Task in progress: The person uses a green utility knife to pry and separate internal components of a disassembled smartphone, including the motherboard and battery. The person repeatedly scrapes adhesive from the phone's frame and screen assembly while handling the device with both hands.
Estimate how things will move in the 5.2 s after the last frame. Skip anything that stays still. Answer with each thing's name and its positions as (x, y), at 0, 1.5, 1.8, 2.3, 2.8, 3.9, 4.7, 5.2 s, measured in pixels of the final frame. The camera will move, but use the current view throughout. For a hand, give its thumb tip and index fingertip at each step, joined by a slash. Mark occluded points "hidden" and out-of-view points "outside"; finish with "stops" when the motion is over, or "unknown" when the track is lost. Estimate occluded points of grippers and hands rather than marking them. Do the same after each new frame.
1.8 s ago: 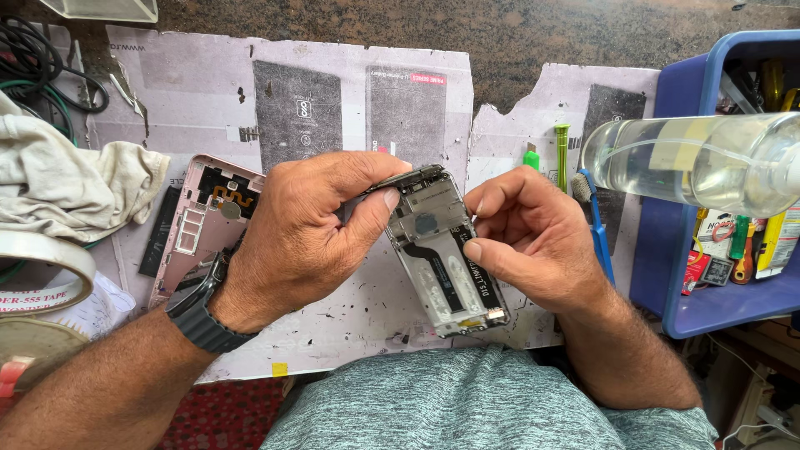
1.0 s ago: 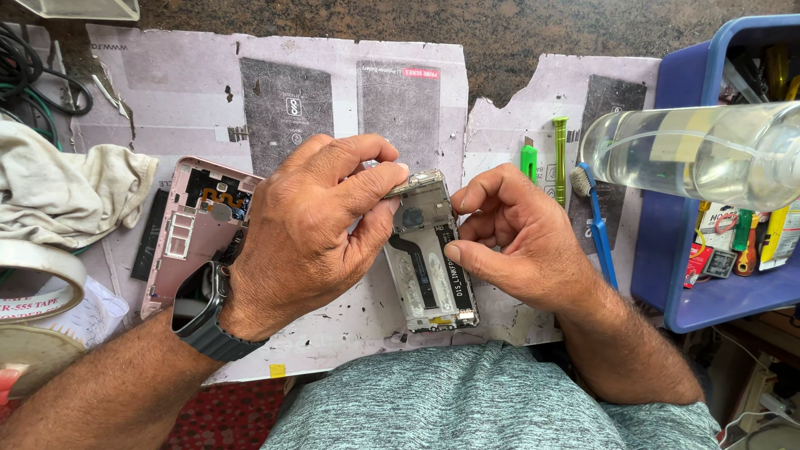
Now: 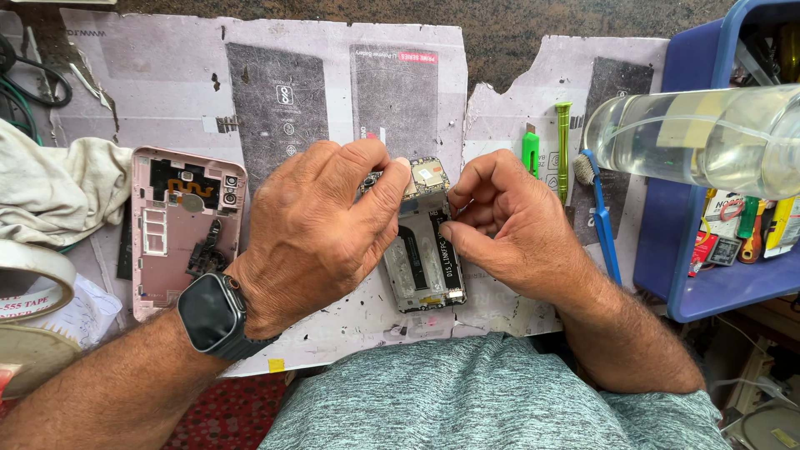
opened smartphone frame: (420, 245) (414, 228) (414, 235) (411, 233) (412, 239) (415, 231) stops
phone motherboard: (408, 180) (412, 187) (413, 190) (412, 199) stops
left hand: (394, 208)/(401, 162) (411, 237)/(395, 119) (396, 240)/(410, 139) (395, 237)/(421, 154) (397, 246)/(417, 157) (398, 239)/(425, 157) (399, 239)/(421, 155) (399, 241)/(419, 154)
right hand: (450, 231)/(459, 193) (462, 228)/(487, 187) (460, 233)/(478, 181) (444, 237)/(456, 164) (446, 240)/(457, 165) (450, 239)/(469, 177) stops

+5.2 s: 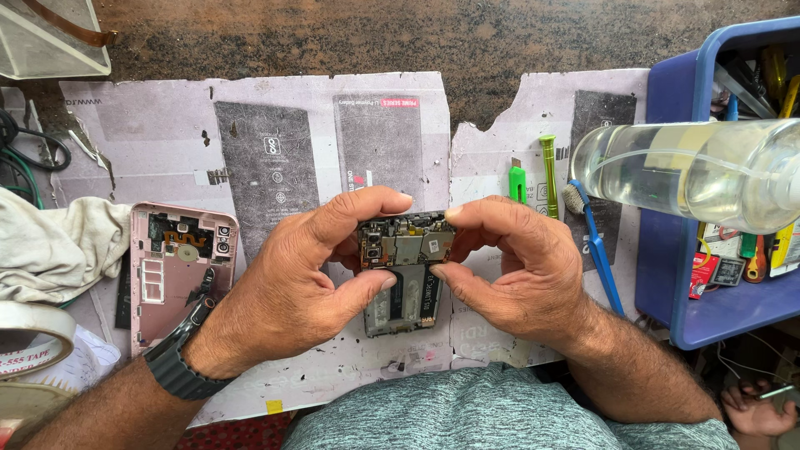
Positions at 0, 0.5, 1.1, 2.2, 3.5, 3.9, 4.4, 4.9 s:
opened smartphone frame: (404, 275) (405, 281) (404, 290) (402, 296) (403, 287) (401, 293) (390, 293) (397, 298)
phone motherboard: (406, 243) (407, 242) (405, 242) (407, 248) (414, 246) (414, 253) (406, 251) (416, 263)
green utility knife: (518, 184) (518, 184) (518, 184) (518, 184) (518, 184) (524, 242) (533, 265) (558, 283)
left hand: (390, 284)/(405, 201) (390, 285)/(407, 202) (385, 290)/(405, 200) (384, 307)/(408, 204) (400, 281)/(420, 203) (411, 275)/(418, 217) (404, 274)/(412, 223) (405, 295)/(410, 223)
right hand: (443, 276)/(451, 217) (441, 277)/(450, 209) (443, 275)/(447, 209) (446, 280)/(444, 211) (567, 268)/(594, 230) (512, 253)/(528, 205) (532, 278)/(547, 214) (528, 296)/(524, 258)

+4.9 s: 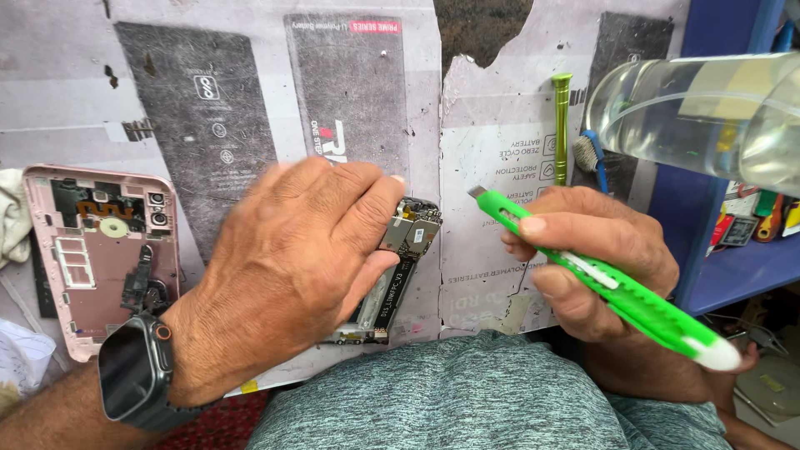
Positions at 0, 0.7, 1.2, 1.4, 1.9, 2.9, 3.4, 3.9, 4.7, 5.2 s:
green utility knife: (602, 278) (542, 251) (533, 285) (522, 286) (527, 278) (545, 227) (542, 220) (551, 220) (520, 276) (526, 253)
left hand: (391, 267)/(398, 182) (383, 274)/(402, 191) (381, 271)/(394, 205) (380, 273)/(395, 205) (379, 271)/(393, 207) (377, 277)/(392, 198) (381, 273)/(386, 218) (382, 275)/(389, 216) (383, 273)/(393, 204) (383, 272)/(394, 206)
right hand: (543, 274)/(540, 228) (488, 245)/(493, 215) (491, 279)/(482, 263) (482, 281)/(476, 270) (486, 277)/(494, 252) (509, 227)/(506, 207) (507, 225)/(502, 204) (523, 224)/(519, 209) (483, 258)/(483, 238) (477, 251)/(491, 234)

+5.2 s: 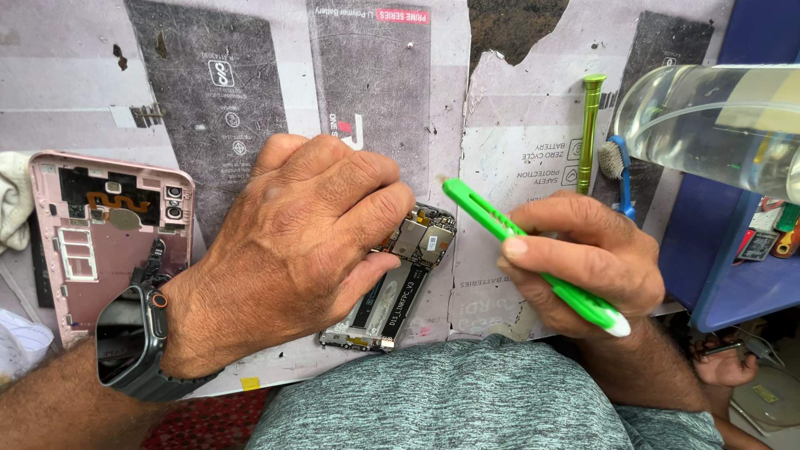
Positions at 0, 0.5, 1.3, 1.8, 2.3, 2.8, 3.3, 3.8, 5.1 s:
opened smartphone frame: (390, 278) (389, 286) (407, 311) (396, 319) (430, 335) (469, 336) (501, 367) (496, 347) (450, 261)
phone motherboard: (416, 235) (414, 242) (428, 269) (420, 280) (451, 303) (478, 336) (506, 372) (501, 350) (463, 229)
green utility knife: (535, 256) (497, 170) stops
left hand: (394, 271)/(411, 205) (394, 292)/(417, 203) (385, 394)/(370, 352) (379, 397)/(351, 367) (422, 411)/(383, 298) (450, 348)/(498, 337) (463, 328)/(513, 347) (453, 320)/(513, 320) (430, 262)/(476, 206)
right hand: (494, 254)/(510, 237) (518, 231)/(524, 208) (433, 279)/(456, 225) (423, 291)/(441, 237) (462, 340)/(462, 267) (484, 326)/(523, 318) (477, 328)/(563, 362) (485, 318)/(575, 352) (477, 246)/(499, 236)

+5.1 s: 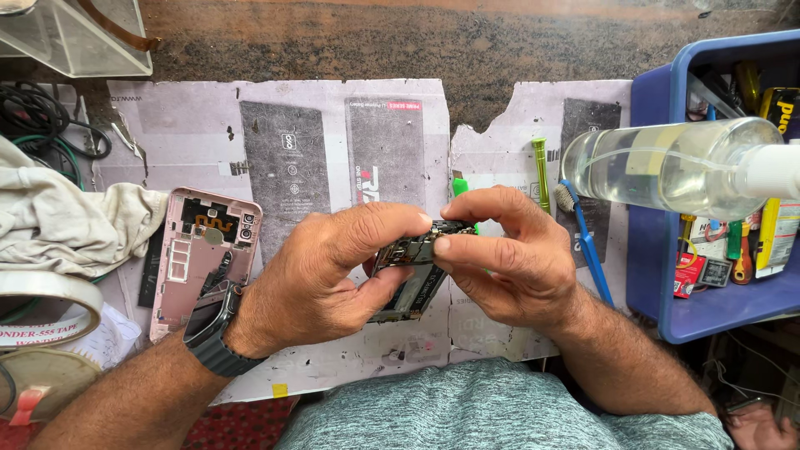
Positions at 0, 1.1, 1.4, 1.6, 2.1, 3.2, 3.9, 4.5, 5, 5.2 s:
opened smartphone frame: (412, 269) (412, 277) (406, 278) (400, 278) (395, 282) (382, 279) (378, 287) (375, 289) stops
phone motherboard: (420, 245) (423, 250) (418, 247) (413, 248) (412, 246) (404, 244) (401, 252) stops
left hand: (401, 274)/(421, 224) (409, 276)/(427, 226) (408, 275)/(425, 222) (408, 273)/(423, 219) (403, 274)/(421, 212) (399, 264)/(410, 211) (393, 266)/(412, 227) (390, 265)/(408, 227) (386, 265)/(403, 227) (383, 264)/(400, 223)
right hand: (436, 263)/(441, 245) (436, 255)/(438, 239) (435, 251)/(450, 224) (429, 249)/(433, 228) (429, 237)/(441, 220) (429, 238)/(444, 230) (425, 232)/(435, 229) (424, 236)/(433, 232) (423, 239)/(434, 234) (421, 244)/(433, 237)

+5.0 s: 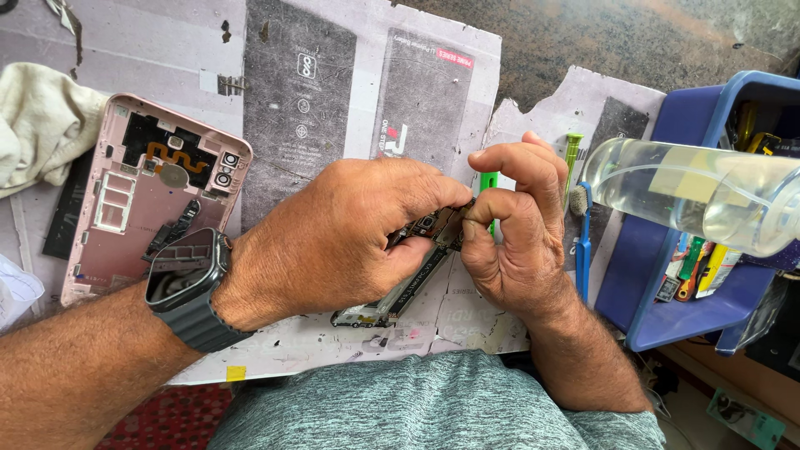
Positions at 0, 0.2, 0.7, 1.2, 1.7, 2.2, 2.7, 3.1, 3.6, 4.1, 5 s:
opened smartphone frame: (402, 265) (399, 265) (399, 262) (399, 263) (406, 270) (427, 275) (438, 270) (430, 270) (428, 269) (431, 265) (433, 250)
phone motherboard: (436, 225) (435, 224) (434, 222) (432, 223) (440, 228) (461, 236) (467, 235) (462, 233) (457, 236) (462, 226) (459, 209)
left hand: (429, 241)/(465, 201) (426, 239)/(464, 196) (421, 239)/(455, 194) (423, 237)/(457, 196) (420, 244)/(456, 197) (430, 257)/(469, 204) (439, 259)/(479, 193) (429, 257)/(469, 191) (431, 262)/(473, 197) (432, 251)/(473, 183) (433, 241)/(470, 172)
right hand: (462, 215)/(475, 211) (460, 220)/(472, 214) (456, 229)/(470, 221) (456, 232)/(465, 227) (498, 238)/(501, 229) (562, 161)/(562, 161) (585, 138)/(585, 130) (496, 209)/(494, 191) (483, 214)/(480, 194) (487, 247)/(486, 183) (483, 248)/(515, 172)

